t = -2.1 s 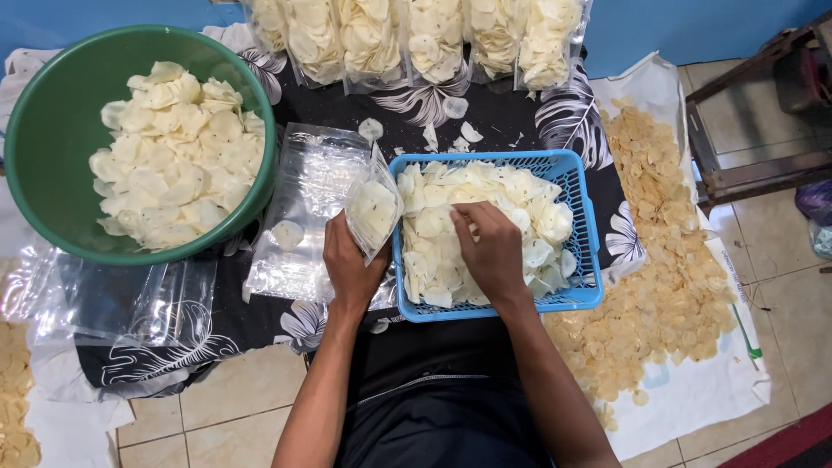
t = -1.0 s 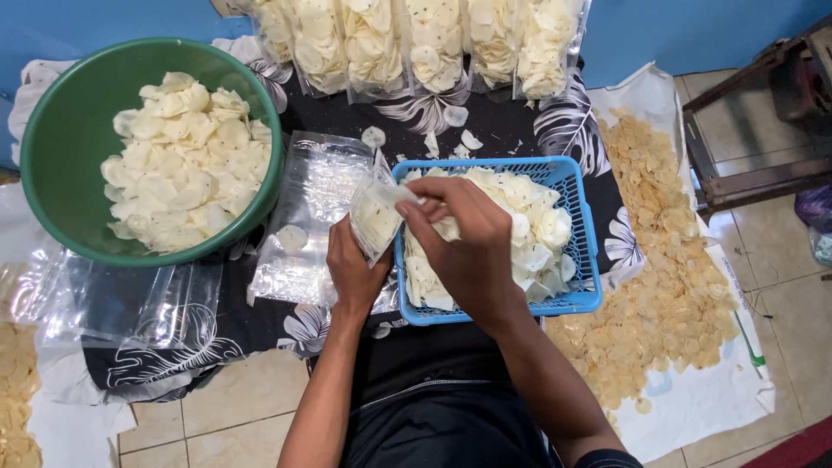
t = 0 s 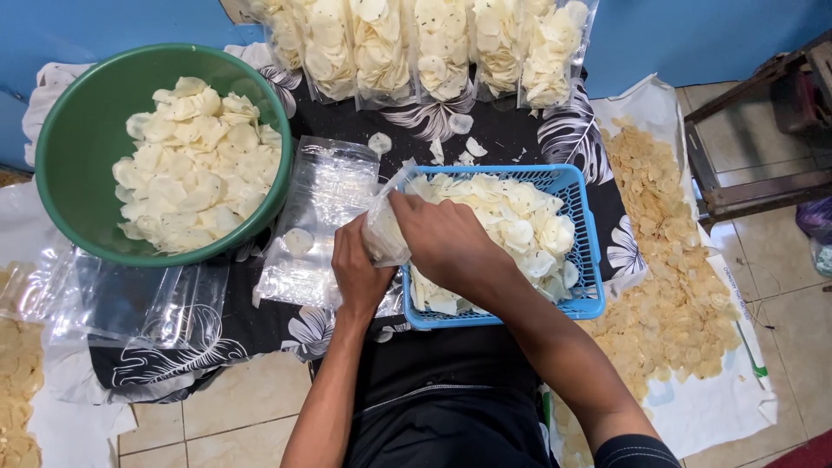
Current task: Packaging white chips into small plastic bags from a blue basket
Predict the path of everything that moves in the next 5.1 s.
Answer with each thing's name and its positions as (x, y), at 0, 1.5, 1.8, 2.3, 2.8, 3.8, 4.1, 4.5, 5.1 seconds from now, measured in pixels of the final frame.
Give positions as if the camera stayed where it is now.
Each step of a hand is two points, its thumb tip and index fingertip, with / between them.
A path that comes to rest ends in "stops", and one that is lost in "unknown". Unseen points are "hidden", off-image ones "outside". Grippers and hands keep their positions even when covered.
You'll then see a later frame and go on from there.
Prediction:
clear plastic bag partly filled with chips: (387, 224) (392, 229) (392, 230) (395, 231) (394, 230) (395, 232) (398, 238) (408, 236) (393, 227)
left hand: (395, 240)/(374, 216) (398, 240)/(373, 216) (395, 239)/(372, 215) (406, 242)/(373, 217) (405, 241)/(373, 218) (419, 251)/(372, 216) (408, 246)/(374, 215) (395, 241)/(370, 217) (401, 237)/(369, 215)
right hand: (430, 238)/(399, 197) (427, 267)/(402, 222) (430, 273)/(403, 227) (427, 288)/(423, 264) (420, 273)/(408, 239) (422, 280)/(424, 273) (420, 275)/(412, 266) (485, 266)/(475, 238) (445, 290)/(445, 252)

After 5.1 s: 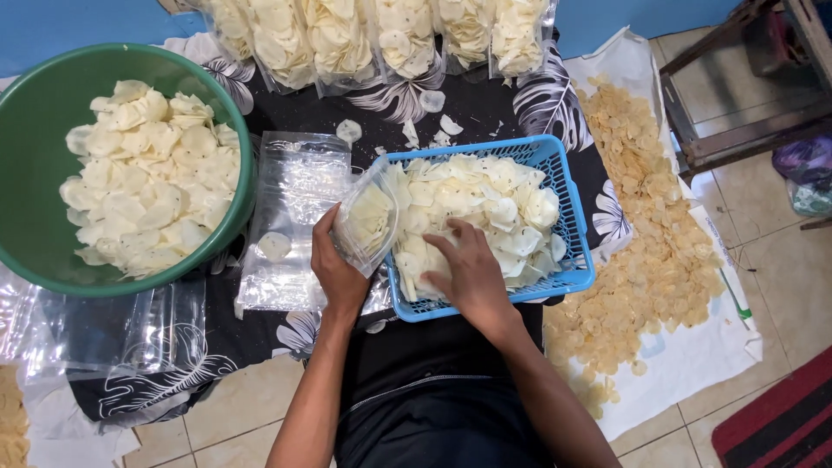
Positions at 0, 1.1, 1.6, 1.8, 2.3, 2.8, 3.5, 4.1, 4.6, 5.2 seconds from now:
right hand: (428, 277)/(425, 239) (465, 245)/(462, 228) (451, 245)/(447, 224) (449, 250)/(448, 226) (450, 243)/(452, 206) (448, 259)/(440, 244) (392, 213)/(367, 194) (452, 255)/(448, 226) (461, 239)/(456, 226) (457, 231)/(459, 217)

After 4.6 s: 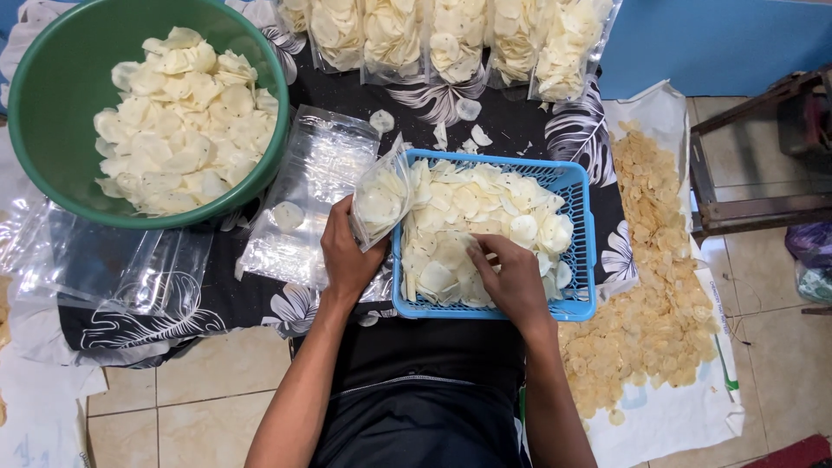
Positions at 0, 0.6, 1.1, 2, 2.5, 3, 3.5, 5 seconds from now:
right hand: (471, 248)/(468, 235) (468, 239)/(473, 227) (433, 200)/(426, 199) (394, 177)/(400, 187) (410, 191)/(406, 200) (424, 193)/(411, 201) (450, 214)/(411, 214) (435, 284)/(443, 251)

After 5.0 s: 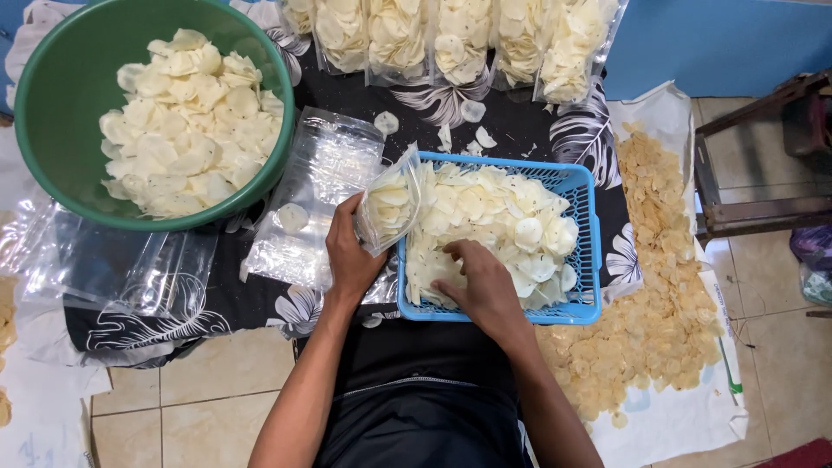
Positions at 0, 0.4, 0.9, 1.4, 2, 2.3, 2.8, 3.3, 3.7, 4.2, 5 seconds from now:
clear plastic bag partly filled with chips: (389, 204) (388, 203) (389, 204) (393, 204) (387, 210) (382, 216) (377, 219) (380, 218) (396, 217) stops
round white chip: hidden hidden hidden hidden hidden hidden hidden hidden hidden (515, 241) (421, 210)
right hand: (438, 285)/(445, 251) (477, 250)/(479, 232) (455, 257)/(456, 243) (462, 244)/(465, 233) (404, 190)/(409, 200) (399, 186)/(391, 197) (387, 231)/(385, 220) (389, 215)/(389, 217) (525, 217)/(525, 206) (509, 251)/(518, 239) (438, 219)/(424, 208)

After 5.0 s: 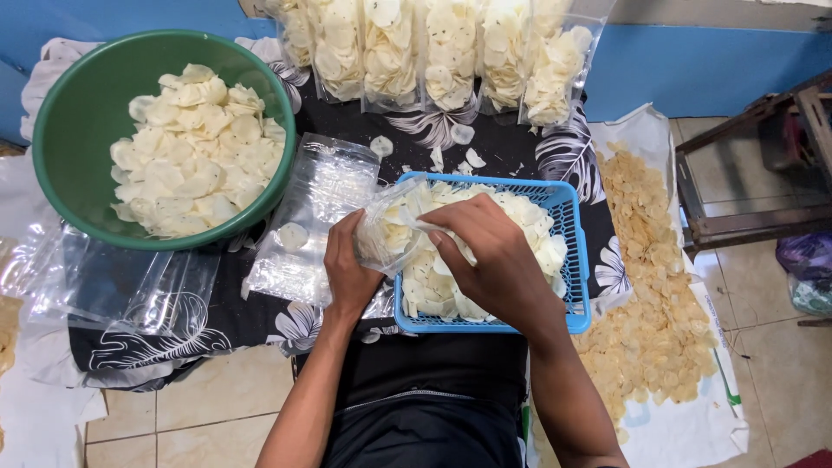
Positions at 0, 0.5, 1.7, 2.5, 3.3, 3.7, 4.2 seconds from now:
right hand: (432, 229)/(419, 219) (422, 211)/(416, 203) (497, 188)/(472, 194) (532, 233)/(537, 214) (457, 221)/(465, 195) (421, 225)/(415, 217) (414, 261)/(406, 247)

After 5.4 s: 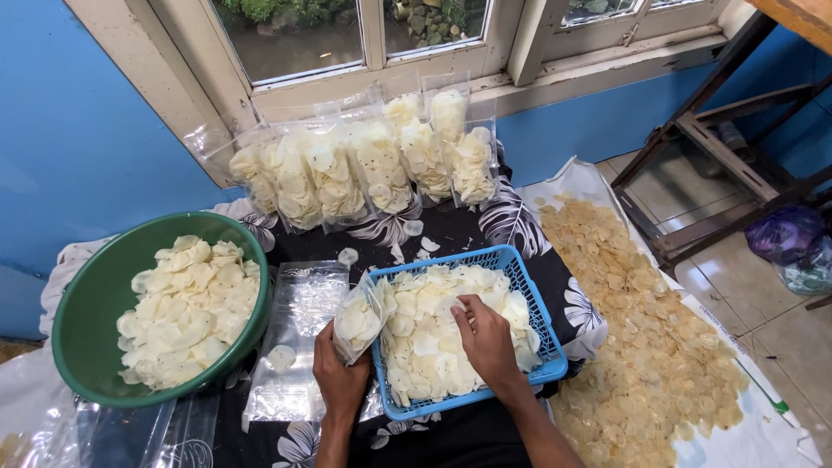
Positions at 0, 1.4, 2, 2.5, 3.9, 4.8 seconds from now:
clear plastic bag partly filled with chips: (360, 319) (358, 335) (366, 333) (366, 330) (359, 318) (363, 320)
right hand: (453, 310)/(458, 302) (369, 345)/(365, 342) (489, 284)/(485, 272) (477, 299)/(483, 284) (499, 328)/(501, 325) (484, 339)/(489, 330)

